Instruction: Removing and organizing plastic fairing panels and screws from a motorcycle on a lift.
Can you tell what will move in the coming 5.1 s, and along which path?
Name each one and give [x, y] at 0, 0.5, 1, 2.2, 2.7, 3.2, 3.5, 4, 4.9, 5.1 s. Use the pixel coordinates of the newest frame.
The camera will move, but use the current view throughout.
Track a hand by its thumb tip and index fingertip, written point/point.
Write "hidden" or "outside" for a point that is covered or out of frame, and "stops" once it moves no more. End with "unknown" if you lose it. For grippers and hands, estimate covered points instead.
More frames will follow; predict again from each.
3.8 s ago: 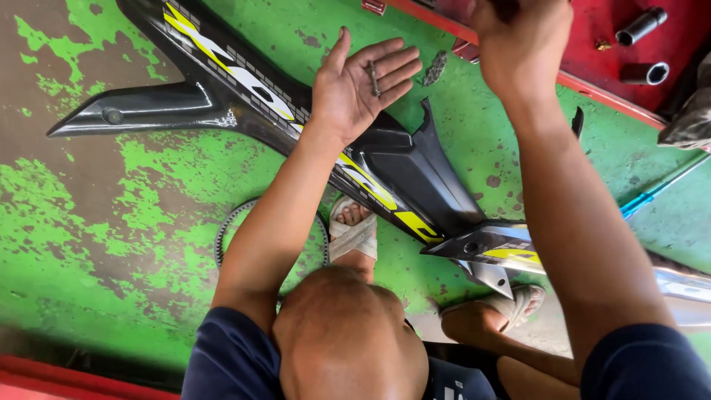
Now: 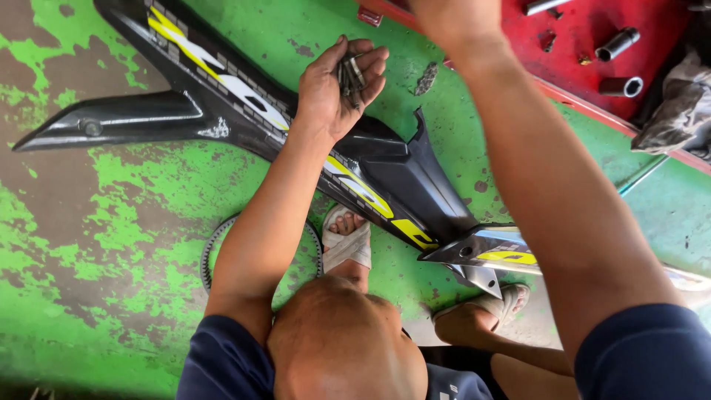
bunch of metal bolts: [351, 80] [339, 89] [343, 88] hidden hidden hidden hidden [414, 214] hidden hidden
black fairing panel with yellow-white lettering: [283, 131] [283, 131] [283, 131] [296, 139] [282, 145] [232, 154] [196, 170] [256, 184] hidden hidden
black fairing panel with yellow-white lettering: [683, 283] [683, 283] [683, 283] [581, 271] [564, 273] [578, 274] [595, 283] [640, 296] [432, 218] [361, 185]
left hand: [343, 42]/[370, 47] [331, 52]/[356, 58] [338, 50]/[360, 58] [395, 139]/[383, 127] [381, 130]/[363, 141] [330, 124]/[320, 127] [349, 138]/[332, 155] [438, 216]/[431, 203] [439, 296]/[448, 288] [381, 298]/[400, 290]

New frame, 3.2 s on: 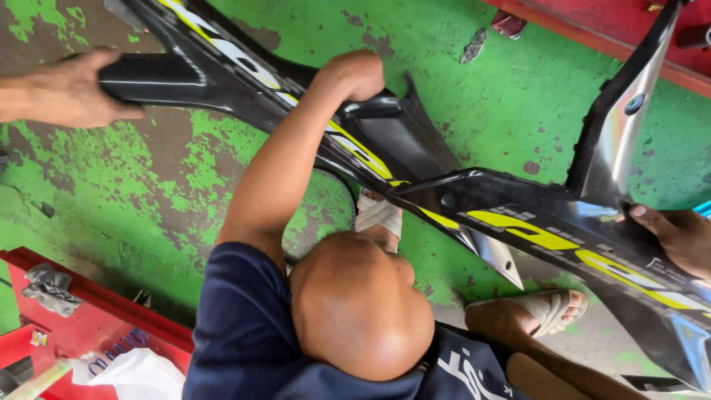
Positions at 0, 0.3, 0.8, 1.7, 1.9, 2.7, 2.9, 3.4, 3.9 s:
bunch of metal bolts: hidden hidden [411, 149] hidden hidden hidden [353, 89] [672, 194] outside
black fairing panel with yellow-white lettering: [283, 106] [236, 93] [258, 86] hidden hidden hidden hidden hidden hidden
black fairing panel with yellow-white lettering: [639, 278] [657, 289] [707, 302] [459, 183] [394, 146] [358, 100] [399, 108] [368, 96] [368, 96]
left hand: [371, 85]/[363, 89] [365, 79]/[349, 96] [435, 153]/[437, 148] [400, 204]/[421, 210] [339, 186]/[367, 195] [317, 89]/[342, 98] [369, 83]/[393, 91] outside outside
right hand: [633, 205]/[629, 235] [637, 210]/[662, 254] [657, 205]/[658, 245] [373, 99]/[402, 118] [313, 64]/[346, 84] [323, 74]/[342, 55] [413, 139]/[417, 118] outside outside

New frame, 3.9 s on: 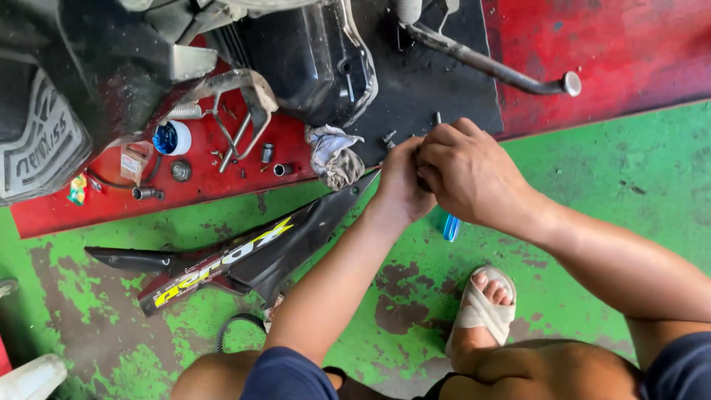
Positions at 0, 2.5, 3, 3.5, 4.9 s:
bunch of metal bolts: [423, 180] hidden hidden [413, 150] [323, 159]

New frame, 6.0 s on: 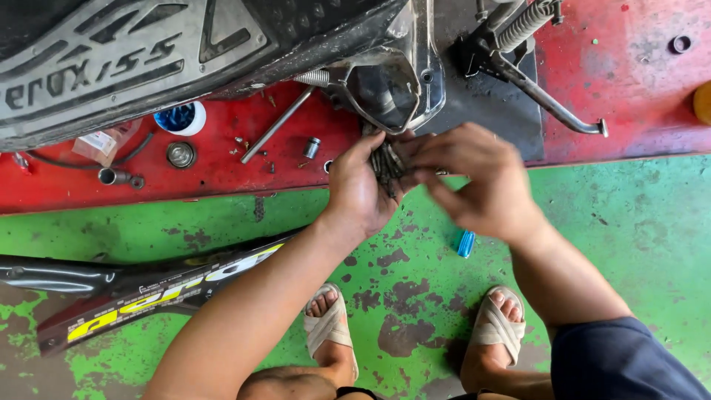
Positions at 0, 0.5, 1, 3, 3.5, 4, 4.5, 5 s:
bunch of metal bolts: [387, 163] [408, 177] [416, 186] [414, 159] [409, 168] [415, 172] [443, 168] [499, 181]
left hand: [384, 132]/[411, 134] [411, 143]/[437, 152] [421, 152]/[446, 164] [415, 123]/[429, 133] [411, 132]/[426, 144] [421, 133]/[436, 145] [448, 126]/[464, 133] [504, 144]/[527, 155]
right hand: [425, 162]/[420, 162] outside/[590, 25] unknown

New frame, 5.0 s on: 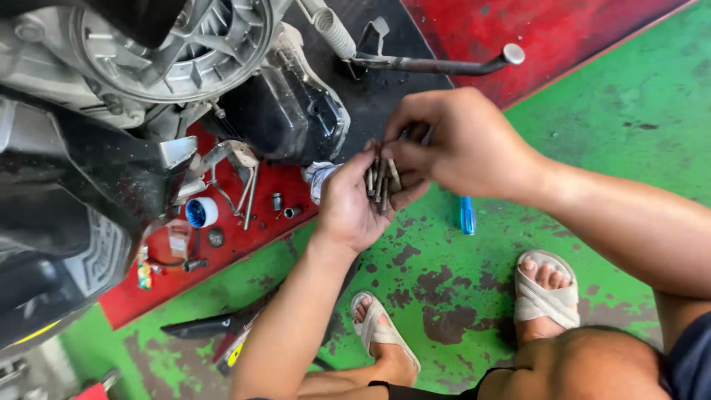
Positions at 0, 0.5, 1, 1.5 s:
bunch of metal bolts: [382, 179] [402, 180] [326, 228] hidden
left hand: [370, 144]/[400, 141] [391, 151]/[413, 153] [327, 205]/[332, 220] [22, 318]/[38, 294]
right hand: [385, 154]/[384, 148] [367, 3]/[395, 19] [352, 10]/[355, 13] [314, 82]/[321, 41]

